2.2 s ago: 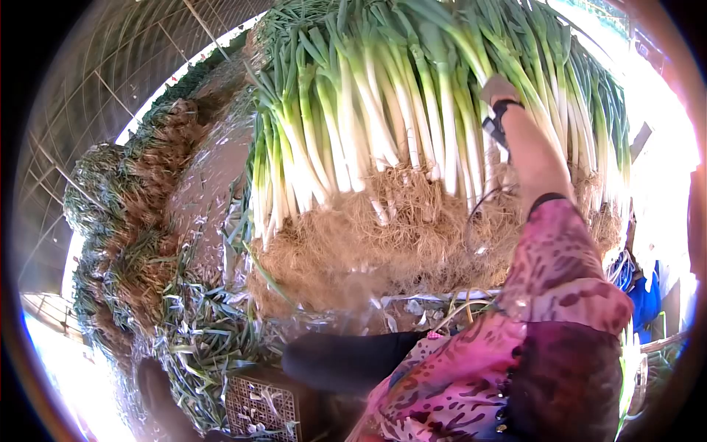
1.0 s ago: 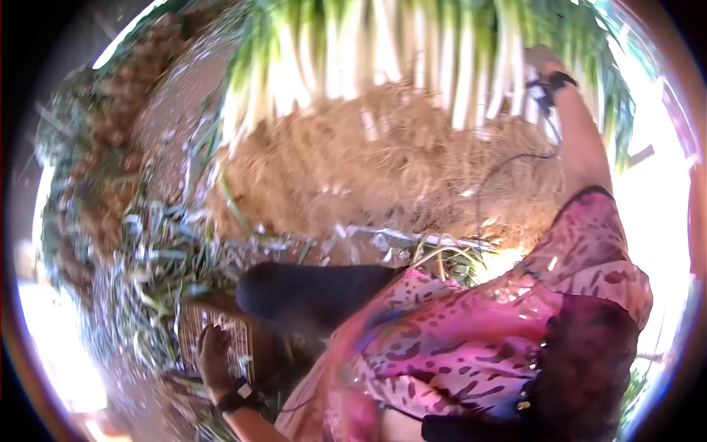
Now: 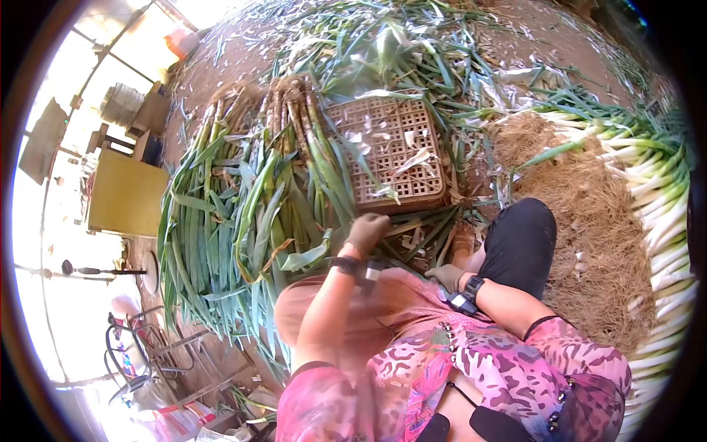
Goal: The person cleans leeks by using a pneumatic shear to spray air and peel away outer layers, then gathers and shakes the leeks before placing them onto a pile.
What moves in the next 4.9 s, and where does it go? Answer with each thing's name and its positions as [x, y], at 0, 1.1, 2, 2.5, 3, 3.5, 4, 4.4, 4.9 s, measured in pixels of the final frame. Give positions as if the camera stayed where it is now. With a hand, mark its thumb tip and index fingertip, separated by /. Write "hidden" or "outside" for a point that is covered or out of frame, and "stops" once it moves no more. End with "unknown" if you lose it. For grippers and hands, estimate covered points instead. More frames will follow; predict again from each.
pneumatic air gun with hose: hidden [394, 172] [403, 190] [406, 206] [405, 227] [400, 158] [402, 160] [405, 176] [402, 204]
leek: hidden hidden [369, 156] [369, 160] [366, 169] [379, 164] [385, 158] [388, 149] [388, 149]
leek: hidden hidden [338, 171] [338, 171] [338, 171] [338, 171] [338, 171] [359, 175] [377, 176]
left hand: [389, 216]/[390, 220] [417, 220]/[415, 223] [386, 203]/[386, 202] [380, 197]/[382, 198] [372, 196]/[371, 203] [394, 203]/[392, 213] [391, 196]/[385, 198] [360, 207]/[349, 207] [374, 210]/[363, 210]
right hand: [430, 280]/[424, 275] [396, 196]/[413, 182] [406, 212]/[416, 190] [413, 232]/[422, 212] [418, 255]/[425, 229] [403, 180]/[415, 164] [408, 177]/[420, 164] [409, 197]/[421, 184] [411, 230]/[418, 219]

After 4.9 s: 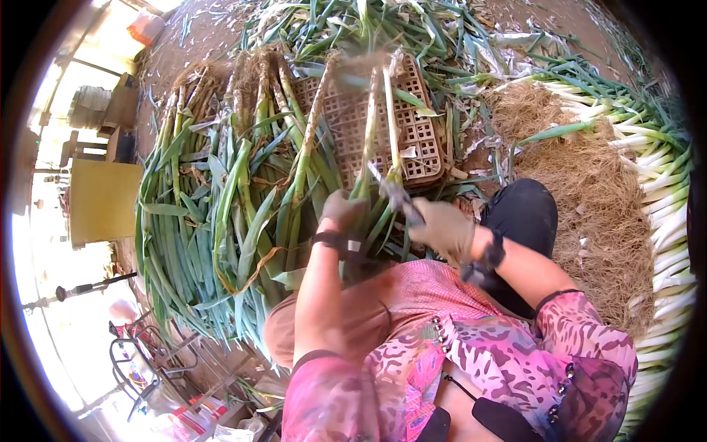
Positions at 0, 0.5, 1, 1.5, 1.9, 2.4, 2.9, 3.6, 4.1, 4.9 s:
pneumatic air gun with hose: [400, 199] [412, 223] [404, 193] [411, 216] [398, 125] [390, 119] [387, 159] [404, 191] [400, 171] [416, 199]
leek: [367, 160] [373, 155] [374, 155] [374, 152] [380, 156] [384, 152] [386, 142] [378, 134] stops
leek: [304, 155] [304, 155] [304, 155] [304, 155] [304, 155] [304, 155] [304, 155] [352, 118] [362, 126] [379, 150]
left hand: [365, 201]/[352, 198] [366, 173]/[364, 183] [364, 171]/[361, 185] [376, 190]/[377, 195] [382, 199]/[384, 204] [400, 188]/[404, 196] [397, 194]/[385, 192] [365, 153]/[350, 161] [362, 169]/[360, 175] [392, 189]/[392, 190]
right hand: [412, 230]/[419, 215] [425, 257]/[433, 227] [412, 227]/[423, 209] [421, 248]/[430, 230] [391, 144]/[409, 143] [393, 141]/[407, 128] [399, 183]/[408, 162] [404, 216]/[412, 201] [402, 195]/[412, 174] [424, 233]/[434, 207]

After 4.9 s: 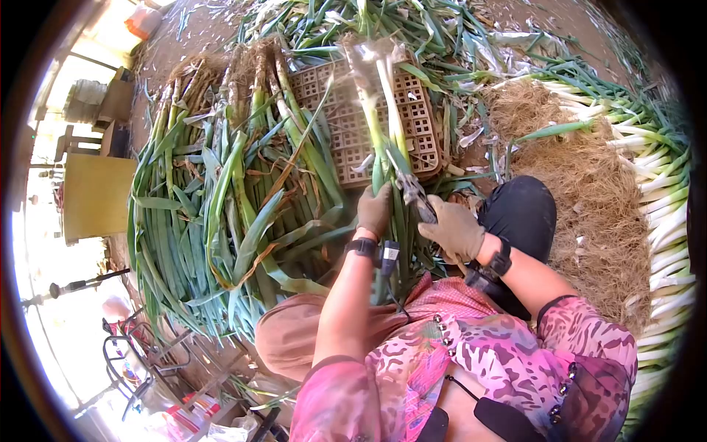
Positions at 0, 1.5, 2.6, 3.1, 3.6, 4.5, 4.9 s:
pneumatic air gun with hose: [414, 193] [372, 126] [386, 189] [376, 157] [381, 130] [330, 177] [371, 154]
leek: [378, 141] [371, 113] [368, 104] stops
leek: [309, 149] [309, 149] [338, 130] [340, 140] [359, 139] [387, 132] [346, 100]
left hand: [389, 183]/[388, 185] [405, 202]/[400, 204] [353, 163]/[341, 163] [362, 183]/[341, 179] [377, 180]/[365, 180] [401, 189]/[398, 186] [320, 138]/[308, 124]
right hand: [422, 228]/[432, 202] [382, 152]/[393, 136] [398, 218]/[404, 196] [384, 187]/[393, 170] [385, 157]/[398, 144] [357, 204]/[355, 182] [386, 182]/[391, 163]

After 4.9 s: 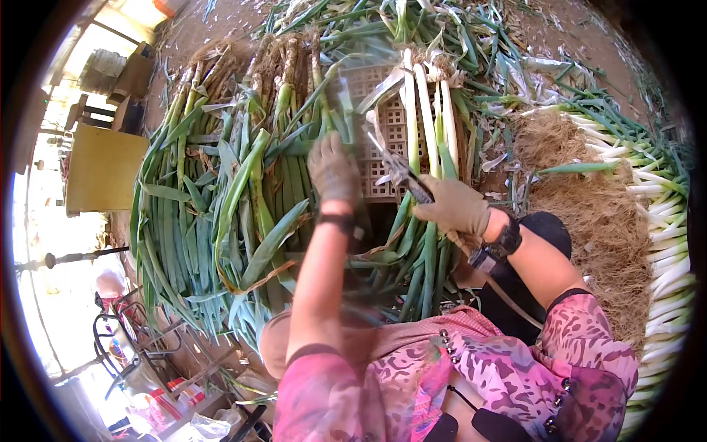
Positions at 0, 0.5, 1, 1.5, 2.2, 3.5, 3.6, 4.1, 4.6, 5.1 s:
pneumatic air gun with hose: [404, 177] [407, 183] [425, 162] [412, 193] [394, 133] [411, 119] [405, 125] [414, 157] [332, 212] [407, 194]
leek: [327, 122] [327, 122] [361, 119] [378, 133] [380, 150] [401, 163] [402, 164] [395, 148] stops
leek: hidden hidden hidden hidden hidden hidden [256, 124] [230, 159] [184, 185] [237, 124]
left hand: [350, 149]/[339, 133] [347, 258]/[341, 254] [379, 157]/[362, 155] [383, 180]/[379, 182] [382, 190]/[386, 197] [399, 207]/[409, 215] [402, 208]/[409, 215] [249, 182]/[229, 180] [180, 213]/[170, 209] [233, 151]/[220, 153]
right hand: [417, 209]/[423, 188] [418, 215]/[425, 195] [425, 195]/[435, 181] [421, 225]/[432, 209] [398, 158]/[410, 148] [413, 144]/[429, 132] [409, 149]/[424, 136] [420, 186]/[435, 172] [352, 246]/[351, 218] [411, 226]/[418, 204]

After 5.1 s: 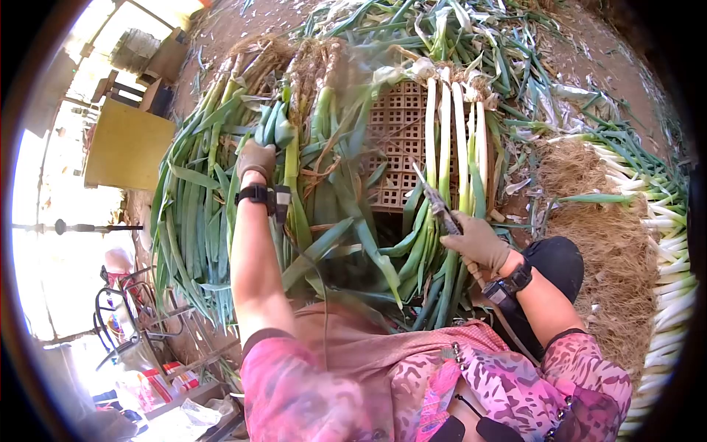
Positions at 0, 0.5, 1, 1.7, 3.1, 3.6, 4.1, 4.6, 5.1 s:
pneumatic air gun with hose: [440, 208] [397, 205] [454, 213] [409, 193] [425, 190] [423, 179] [438, 171] [433, 147] [446, 159]
leek: [276, 119] [360, 156] [372, 152] [384, 151] [399, 155] [399, 172] [411, 173] [417, 186] [424, 181]
left hand: [271, 145]/[256, 145] [415, 261]/[394, 247] [392, 197]/[386, 188] [390, 201]/[397, 202] [417, 202]/[416, 194] [408, 233]/[411, 229] [437, 204]/[416, 198] [433, 229]/[417, 205] [442, 229]/[414, 196]
right hand: [441, 238]/[448, 218] [413, 230]/[417, 213] [454, 241]/[458, 218] [413, 218]/[424, 201] [432, 223]/[444, 204] [431, 209]/[440, 191] [440, 202]/[452, 187] [428, 166]/[446, 165] [444, 190]/[458, 180]

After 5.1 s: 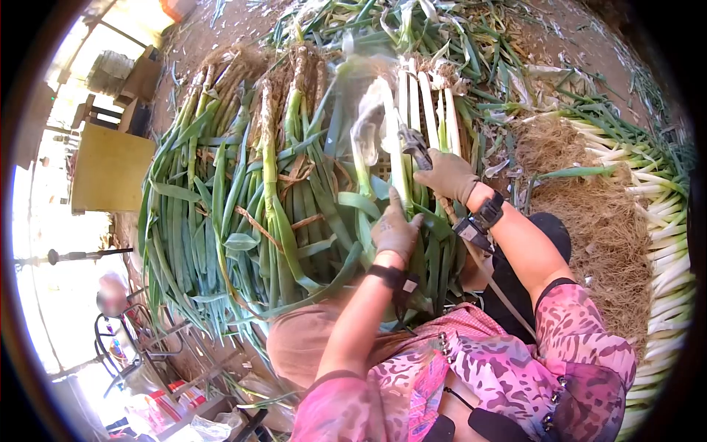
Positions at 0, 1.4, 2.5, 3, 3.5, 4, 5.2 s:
pneumatic air gun with hose: [415, 147] [415, 177] [397, 240] [386, 174] [384, 131] [390, 164] hidden
leek: [398, 171] [406, 158] [406, 158] [406, 158] [406, 158] [406, 158] [397, 133]
leek: [270, 166] [253, 106] [359, 166] [364, 168] [373, 168] [381, 173] [376, 144]
left hand: [420, 216]/[388, 187] [293, 142]/[279, 142] [352, 190]/[349, 199] [349, 188]/[348, 201] [362, 207]/[360, 210] [367, 222]/[353, 223] [392, 164]/[391, 164]
right hand: [416, 177]/[430, 166] [420, 205]/[433, 193] [409, 270]/[416, 250] [388, 199]/[402, 187] [384, 149]/[399, 148] [394, 189]/[406, 181] [405, 166]/[404, 166]

